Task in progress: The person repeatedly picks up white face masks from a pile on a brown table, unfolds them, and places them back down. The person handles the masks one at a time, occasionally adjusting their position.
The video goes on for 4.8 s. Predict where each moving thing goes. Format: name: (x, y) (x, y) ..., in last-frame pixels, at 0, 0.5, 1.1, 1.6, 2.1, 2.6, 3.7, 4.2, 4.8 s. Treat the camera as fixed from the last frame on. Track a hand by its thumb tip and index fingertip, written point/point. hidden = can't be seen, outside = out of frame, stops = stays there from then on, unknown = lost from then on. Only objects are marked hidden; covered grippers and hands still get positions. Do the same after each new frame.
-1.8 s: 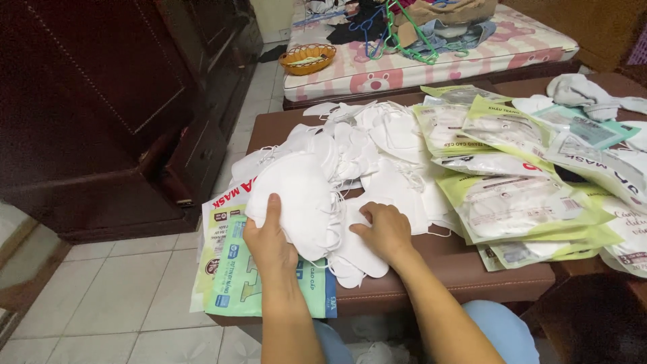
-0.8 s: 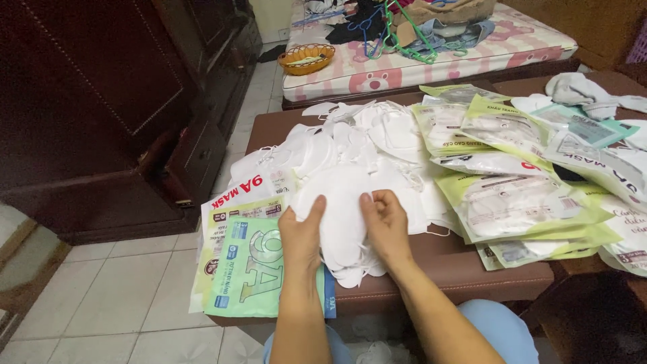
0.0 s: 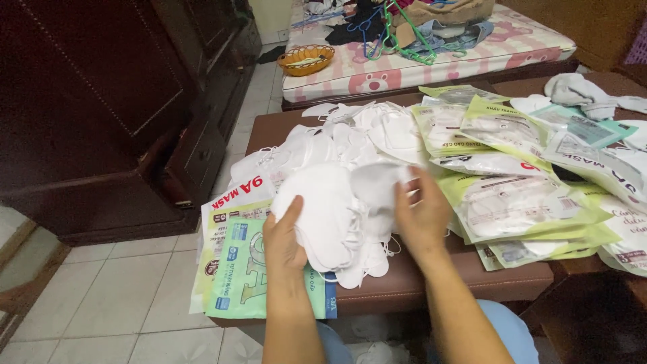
stack of white face masks: (318, 215) (344, 222) (311, 210) (316, 214) (325, 214) (351, 227) (305, 212) (337, 216) (326, 216)
white face mask: (382, 192) (346, 203) hidden hidden hidden hidden hidden hidden hidden
white face mask: hidden hidden (387, 197) (382, 202) (394, 180) (361, 204) hidden hidden hidden
white face mask: hidden hidden hidden hidden hidden hidden (379, 177) (337, 206) hidden
left hand: (302, 196)/(294, 193) (326, 195)/(315, 195) (289, 193)/(284, 191) (299, 192)/(292, 191) (306, 193)/(299, 190) (314, 190)/(318, 182) (294, 196)/(269, 189) (326, 198)/(298, 185) (307, 217)/(321, 212)
right hand: (399, 186)/(410, 169) (369, 200)/(382, 188) (388, 202)/(398, 186) (400, 192)/(400, 184) (396, 199)/(416, 167) (380, 195)/(384, 190) (404, 181)/(414, 169) (366, 198)/(372, 187) (372, 219)/(374, 205)

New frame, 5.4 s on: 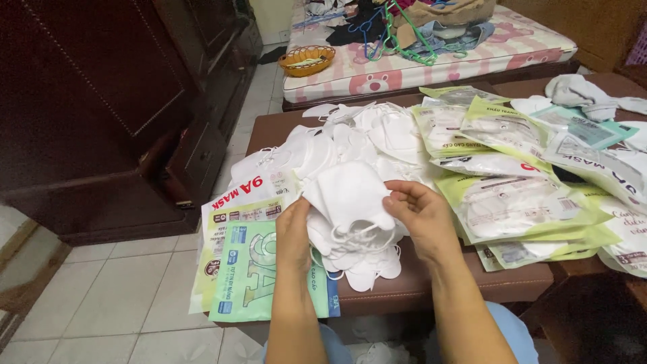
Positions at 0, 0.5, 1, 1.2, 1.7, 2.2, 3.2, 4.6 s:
stack of white face masks: (342, 217) (347, 211) (342, 214) (341, 215) (327, 209) (325, 207) (316, 181) (307, 186)
white face mask: hidden hidden hidden hidden (385, 209) (368, 255) (316, 181) hidden
left hand: (310, 195)/(323, 193) (302, 204)/(312, 208) (312, 195)/(323, 190) (318, 197)/(318, 201) (309, 207)/(318, 198) (306, 210)/(316, 201) (300, 155)/(300, 162) (290, 170)/(290, 173)
right hand: (383, 202)/(389, 184) (391, 193)/(398, 180) (370, 205)/(373, 191) (381, 201)/(381, 188) (397, 207)/(403, 189) (410, 235)/(405, 192) (386, 169)/(396, 140) (364, 232)/(369, 199)

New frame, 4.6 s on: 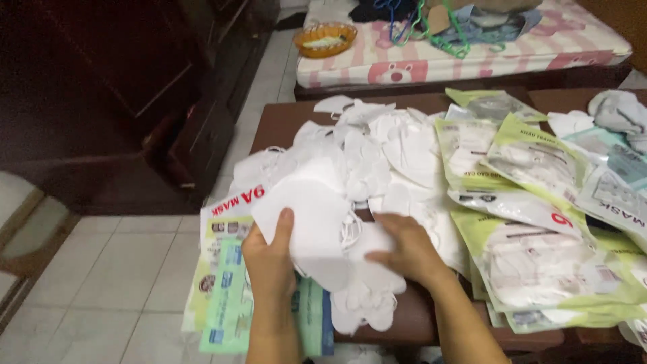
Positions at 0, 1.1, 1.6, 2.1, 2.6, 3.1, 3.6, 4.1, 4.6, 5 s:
stack of white face masks: (308, 224) (345, 255) (310, 241) (329, 251) (318, 247) (322, 251) (349, 255) (367, 276) (346, 247) (346, 247)
white face mask: (372, 258) (352, 250) (310, 239) hidden hidden hidden hidden hidden hidden hidden
white face mask: hidden hidden (380, 256) (380, 267) (318, 242) hidden hidden hidden hidden hidden
white face mask: hidden hidden hidden hidden (386, 258) (385, 252) (440, 224) (373, 268) (347, 245) (346, 245)
left hand: (287, 207)/(287, 208) (326, 234)/(322, 226) (287, 230)/(279, 217) (310, 236)/(314, 233) (299, 236)/(242, 205) (295, 243)/(311, 248) (324, 250)/(338, 248) (329, 245)/(324, 219) (323, 232)/(311, 220) (325, 233)/(327, 223)
right hand: (370, 258)/(375, 219) (385, 228)/(382, 241) (380, 252)/(379, 243) (395, 273)/(397, 238) (385, 240)/(382, 223) (391, 239)/(392, 227) (443, 229)/(480, 210) (382, 265)/(384, 226) (387, 245)/(394, 205) (385, 264)/(389, 226)

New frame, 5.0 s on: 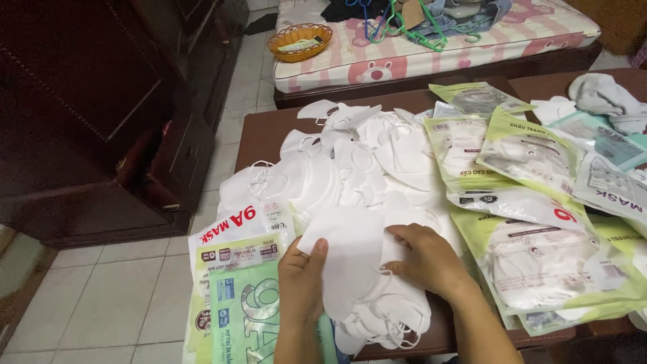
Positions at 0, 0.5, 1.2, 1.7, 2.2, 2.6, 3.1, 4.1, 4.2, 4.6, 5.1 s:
stack of white face masks: (346, 255) (333, 250) (359, 271) (364, 266) (288, 245) (303, 248) (329, 255) (306, 248) (303, 248) (350, 263) (330, 254)
white face mask: (399, 248) (394, 256) (366, 261) (364, 261) hidden hidden hidden hidden hidden hidden hidden
white face mask: hidden hidden hidden hidden (365, 274) (388, 235) (334, 253) hidden hidden hidden hidden
white face mask: hidden hidden hidden hidden hidden hidden (388, 246) (381, 229) (382, 231) (355, 247) hidden
left hand: (325, 241)/(326, 231) (303, 252)/(325, 238) (324, 246)/(332, 267) (331, 251)/(341, 233) (259, 254)/(261, 241) (279, 252)/(288, 235) (307, 250)/(276, 216) (284, 251)/(291, 235) (283, 251)/(287, 234) (331, 252)/(337, 235) (304, 244)/(307, 227)
right hand: (385, 271)/(388, 232) (405, 237)/(404, 227) (388, 243)/(394, 217) (379, 242)/(388, 225) (363, 273)/(368, 233) (426, 227)/(432, 221) (377, 248)/(387, 217) (406, 225)/(409, 209) (415, 223)/(423, 199) (389, 237)/(396, 219) (426, 218)/(430, 209)

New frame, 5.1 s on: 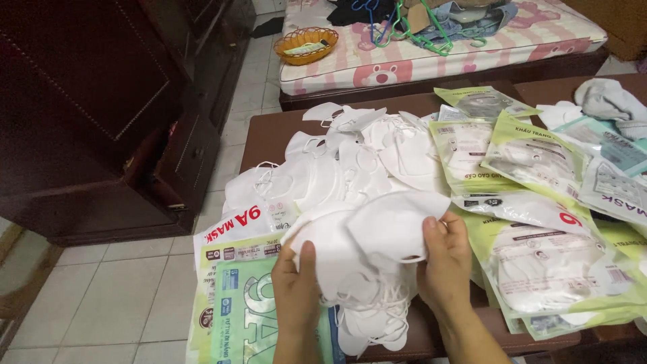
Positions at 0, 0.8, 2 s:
stack of white face masks: (334, 255) (319, 248) (330, 252)
white face mask: (394, 227) (324, 243) hidden
left hand: (308, 244)/(310, 228) (300, 250)/(313, 246) (314, 247)/(313, 229)
right hand: (430, 221)/(434, 211) (376, 267)/(385, 237) (375, 261)/(375, 235)

